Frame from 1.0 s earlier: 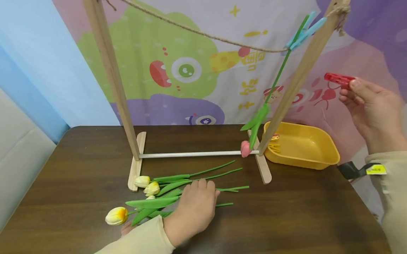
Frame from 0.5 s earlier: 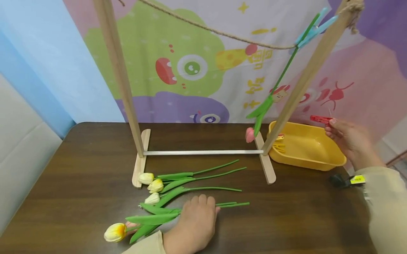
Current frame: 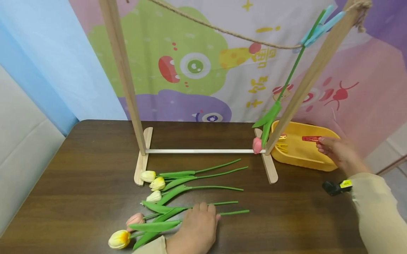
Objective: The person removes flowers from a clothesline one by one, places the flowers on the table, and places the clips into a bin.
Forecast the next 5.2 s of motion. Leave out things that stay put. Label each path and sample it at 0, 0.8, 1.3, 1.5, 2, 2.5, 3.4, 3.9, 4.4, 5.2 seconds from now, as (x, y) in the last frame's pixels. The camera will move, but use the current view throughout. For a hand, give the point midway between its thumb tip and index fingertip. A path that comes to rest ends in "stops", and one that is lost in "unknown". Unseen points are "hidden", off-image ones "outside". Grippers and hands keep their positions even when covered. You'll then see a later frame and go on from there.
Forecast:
red clothespin: (315, 133) (301, 148) (297, 153) (297, 153) (294, 154) hidden hidden hidden hidden hidden
left hand: (213, 211) (210, 216) (209, 216) (210, 216) (208, 214) (207, 211) (207, 206) (216, 182) (220, 150) (240, 115)

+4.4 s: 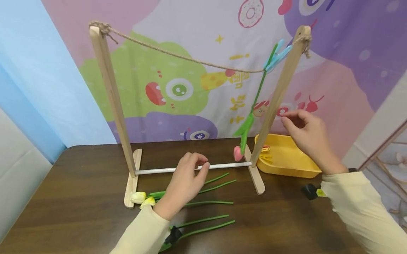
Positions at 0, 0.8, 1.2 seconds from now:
left hand: (206, 163) (221, 129) unknown
right hand: (277, 118) (284, 61) unknown

